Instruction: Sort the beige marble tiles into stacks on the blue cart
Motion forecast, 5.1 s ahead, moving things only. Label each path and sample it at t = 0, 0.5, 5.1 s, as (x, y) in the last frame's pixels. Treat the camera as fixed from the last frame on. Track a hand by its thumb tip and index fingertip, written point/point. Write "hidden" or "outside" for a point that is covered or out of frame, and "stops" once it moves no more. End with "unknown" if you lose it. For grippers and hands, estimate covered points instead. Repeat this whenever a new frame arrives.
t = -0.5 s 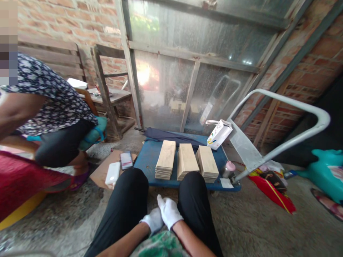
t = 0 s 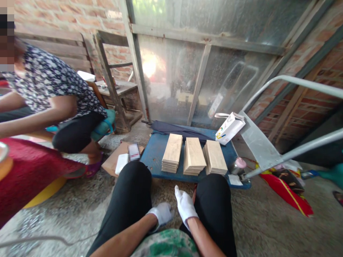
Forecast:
beige marble tile: (173, 148) (173, 148) (172, 158)
left hand: (175, 210)/(171, 217) (175, 188)/(173, 193) (170, 155)/(168, 156)
right hand: (177, 186)/(175, 200) (183, 166)/(178, 172) (176, 152)/(178, 159)

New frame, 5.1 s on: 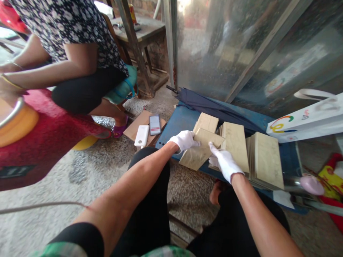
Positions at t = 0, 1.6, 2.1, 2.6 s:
beige marble tile: (201, 149) (183, 171) stops
left hand: (199, 145)/(194, 143) (192, 154)/(188, 152) (193, 152)/(191, 151) (194, 148)/(190, 148)
right hand: (209, 144)/(208, 152) (190, 169)/(191, 172) (191, 169)/(192, 170) (191, 169)/(194, 170)

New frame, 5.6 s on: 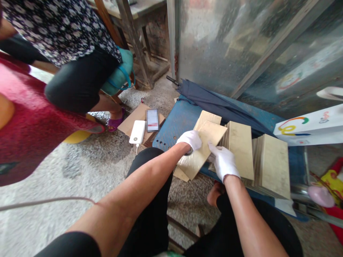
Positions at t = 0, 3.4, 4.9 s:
beige marble tile: (202, 148) (180, 172) (188, 173)
beige marble tile: (209, 119) (209, 119) (205, 136)
left hand: (200, 141)/(196, 139) (190, 148)/(190, 148) unknown

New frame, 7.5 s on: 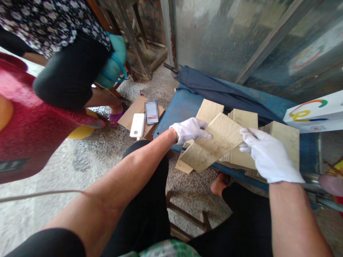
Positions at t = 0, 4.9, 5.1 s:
beige marble tile: (213, 143) (221, 138) (208, 138)
left hand: (212, 139)/(210, 136) (211, 146)/(205, 140) (210, 133)/(206, 129)
right hand: (240, 132)/(239, 129) (235, 126)/(232, 138) (219, 129)/(221, 140)

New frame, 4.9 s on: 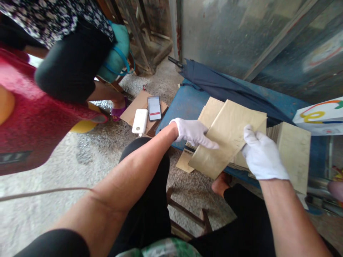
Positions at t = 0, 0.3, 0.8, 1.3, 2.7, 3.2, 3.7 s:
beige marble tile: (227, 139) (214, 138) (211, 148) (204, 155) (187, 163) (187, 163) (182, 162)
left hand: (217, 147)/(210, 140) (216, 134)/(212, 129) (216, 146)/(213, 142) (206, 155)/(206, 151) unknown
right hand: (244, 127)/(239, 139) (227, 129)/(227, 141) (233, 139)/(232, 138) (218, 149)/(221, 155) (191, 165)/(193, 159) (193, 167)/(195, 169) (191, 161)/(192, 161)

